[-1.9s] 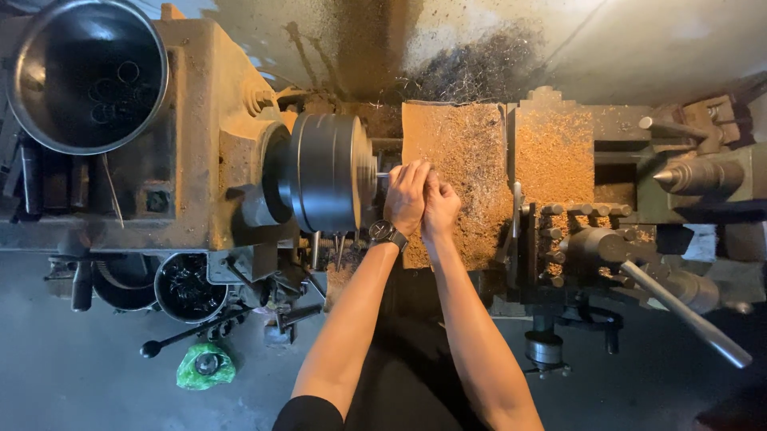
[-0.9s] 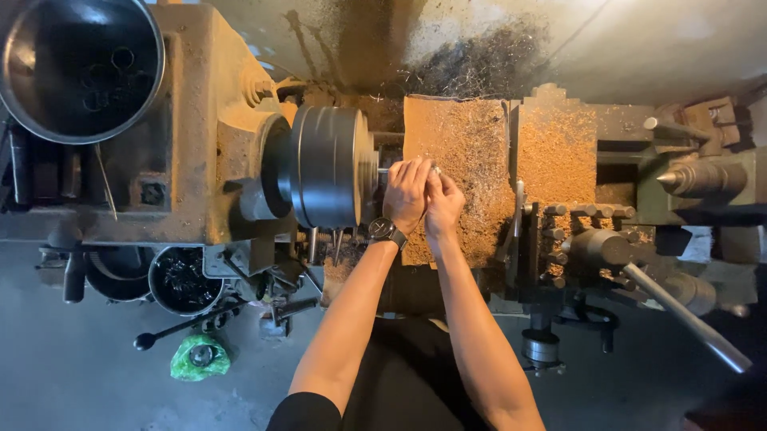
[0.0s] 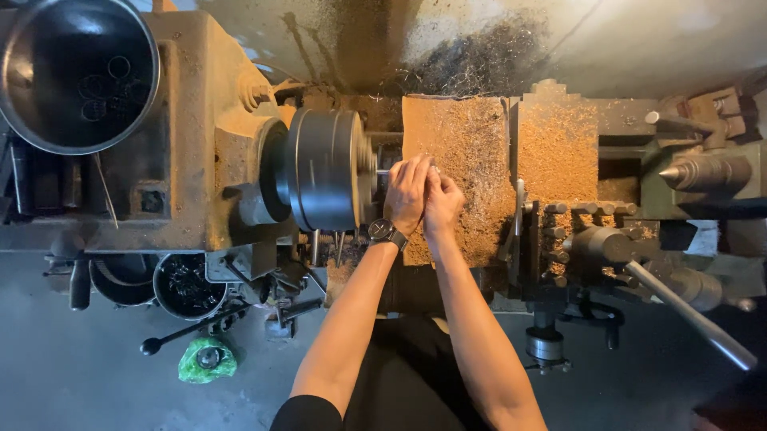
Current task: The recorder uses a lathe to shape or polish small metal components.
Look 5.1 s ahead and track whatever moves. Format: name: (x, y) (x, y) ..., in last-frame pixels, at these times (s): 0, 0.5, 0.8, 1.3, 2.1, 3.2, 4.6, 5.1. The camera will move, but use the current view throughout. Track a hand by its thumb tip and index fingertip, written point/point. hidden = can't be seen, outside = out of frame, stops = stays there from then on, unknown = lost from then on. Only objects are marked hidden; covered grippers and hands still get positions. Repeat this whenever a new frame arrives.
small metal ring: (445, 180) (456, 190) (463, 196) (448, 227) (459, 196) (435, 165) (434, 170) (434, 172)
left hand: (427, 176)/(428, 159) (425, 177)/(427, 160) (433, 231)/(436, 214) (429, 231)/(443, 235) (438, 214)/(439, 195) (430, 174)/(430, 158) stops
right hand: (433, 170)/(425, 171) (436, 165)/(426, 174) (458, 195)/(463, 188) (445, 238)/(459, 215) (457, 198)/(456, 189) (436, 173)/(429, 169) stops

